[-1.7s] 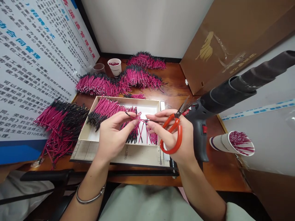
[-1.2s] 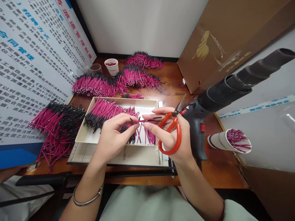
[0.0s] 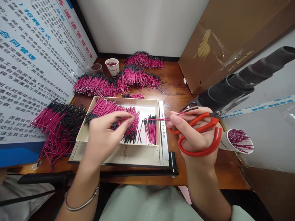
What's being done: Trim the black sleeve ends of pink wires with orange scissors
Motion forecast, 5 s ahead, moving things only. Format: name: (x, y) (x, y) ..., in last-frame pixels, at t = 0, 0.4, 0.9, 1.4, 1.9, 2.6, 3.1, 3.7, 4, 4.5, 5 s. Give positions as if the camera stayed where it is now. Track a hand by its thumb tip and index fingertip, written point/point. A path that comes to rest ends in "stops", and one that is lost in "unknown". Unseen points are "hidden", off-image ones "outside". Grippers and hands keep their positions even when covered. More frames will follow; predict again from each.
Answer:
orange-handled scissors: (203, 129) (187, 130) (175, 130) (158, 132) (157, 131) (161, 130) (171, 144) (176, 136) (172, 134) (169, 132) (169, 132)
pink wire with black sleeve: (171, 117) (158, 124) (149, 125) (140, 125) (137, 125) (138, 128) (129, 138) (114, 107) hidden hidden hidden
left hand: (134, 119)/(135, 119) (111, 106)/(114, 104) (111, 117)/(120, 115) (140, 125)/(145, 123) (134, 122)/(136, 123) (133, 135)/(142, 123) (130, 139)/(129, 135) (120, 105)/(111, 119) (122, 108)/(116, 107) (135, 125)/(128, 129) (130, 127)/(126, 132)
right hand: (165, 114)/(176, 116) (157, 122)/(166, 122) (148, 122)/(159, 119) (130, 133)/(141, 126) (130, 135)/(141, 125) (132, 132)/(143, 121) (140, 134)/(153, 133) (158, 130)/(166, 128) (158, 129)/(166, 129) (159, 126)/(164, 127) (159, 126)/(165, 127)

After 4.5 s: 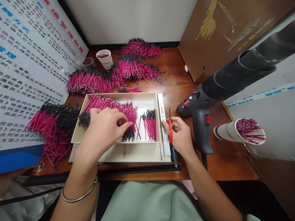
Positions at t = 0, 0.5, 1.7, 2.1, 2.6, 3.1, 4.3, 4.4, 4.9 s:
orange-handled scissors: (171, 127) (170, 127) (170, 127) (171, 141) (173, 131) (175, 113) (176, 115) stops
pink wire with black sleeve: hidden hidden (119, 128) (134, 129) (127, 110) (137, 126) hidden hidden hidden
left hand: (133, 122)/(126, 126) (127, 124)/(124, 130) (114, 106)/(113, 112) (125, 108)/(125, 111) (137, 115)/(136, 124) (134, 126)/(134, 132) (130, 120)/(120, 129) (135, 121)/(121, 127) (129, 117)/(123, 122)
right hand: (159, 121)/(165, 122) (158, 122)/(165, 122) (158, 122)/(167, 121) (149, 143)/(161, 130) (151, 129)/(163, 120) (155, 116)/(166, 105) (157, 117)/(167, 109) stops

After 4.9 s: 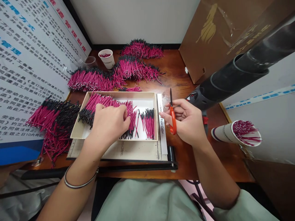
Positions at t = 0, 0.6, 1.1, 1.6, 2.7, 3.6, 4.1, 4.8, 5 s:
orange-handled scissors: (172, 115) (172, 115) (172, 116) (171, 116) (179, 119) (170, 128) stops
pink wire with black sleeve: hidden hidden hidden hidden (157, 121) (141, 121) stops
left hand: (128, 115)/(122, 120) (130, 118)/(126, 120) (136, 120)/(131, 127) (140, 121)/(136, 125) (162, 123)/(161, 126) (148, 121)/(151, 120) (148, 122)/(152, 121) (147, 119)/(149, 117) (147, 120)/(150, 118)
right hand: (155, 115)/(165, 108) (154, 116)/(165, 109) (155, 117)/(165, 109) (154, 117)/(163, 109) (160, 123)/(166, 110) (153, 131)/(155, 120) (153, 134)/(155, 124) (154, 128)/(157, 120) (153, 130)/(156, 121)

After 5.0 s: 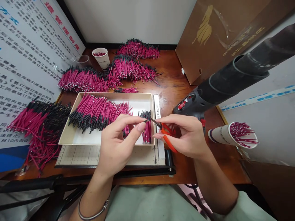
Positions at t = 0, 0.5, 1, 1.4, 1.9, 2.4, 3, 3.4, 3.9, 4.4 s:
orange-handled scissors: (166, 132) (167, 133) (167, 132) (168, 130) (165, 128) (163, 129) (162, 130) (163, 126) (163, 126) (165, 124)
pink wire with black sleeve: (136, 124) (137, 125) (136, 124) (132, 124) outside (47, 165) (74, 108) hidden hidden hidden
left hand: (143, 124)/(147, 122) (144, 125)/(149, 123) (144, 124)/(148, 123) (140, 122)/(139, 120) (79, 208)/(86, 202) (40, 167)/(31, 173) (75, 104)/(76, 104) (117, 111)/(118, 111) (134, 115)/(136, 117) (137, 118)/(137, 117)
right hand: (150, 135)/(153, 124) (150, 137)/(153, 125) (151, 134)/(152, 124) (152, 130)/(157, 121) (149, 130)/(155, 121) (148, 133)/(153, 122) (147, 131)/(153, 122) (148, 128)/(154, 120) (147, 127)/(153, 118) (149, 124)/(156, 115)

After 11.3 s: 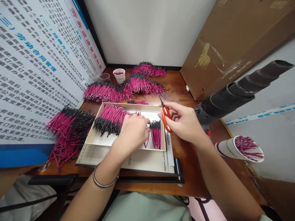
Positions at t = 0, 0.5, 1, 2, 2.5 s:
orange-handled scissors: (165, 115) (162, 121) (166, 123) (169, 124) (168, 128)
pink wire with black sleeve: hidden hidden (151, 118) (135, 121) (144, 122)
left hand: (147, 128)/(147, 127) (146, 128)/(148, 128) (154, 119)/(154, 115) (137, 110)/(140, 121) (153, 118)/(156, 119)
right hand: (163, 117)/(158, 108) (156, 121)/(153, 118) (151, 124)/(155, 120) (152, 127)/(156, 121) (152, 129)/(155, 124)

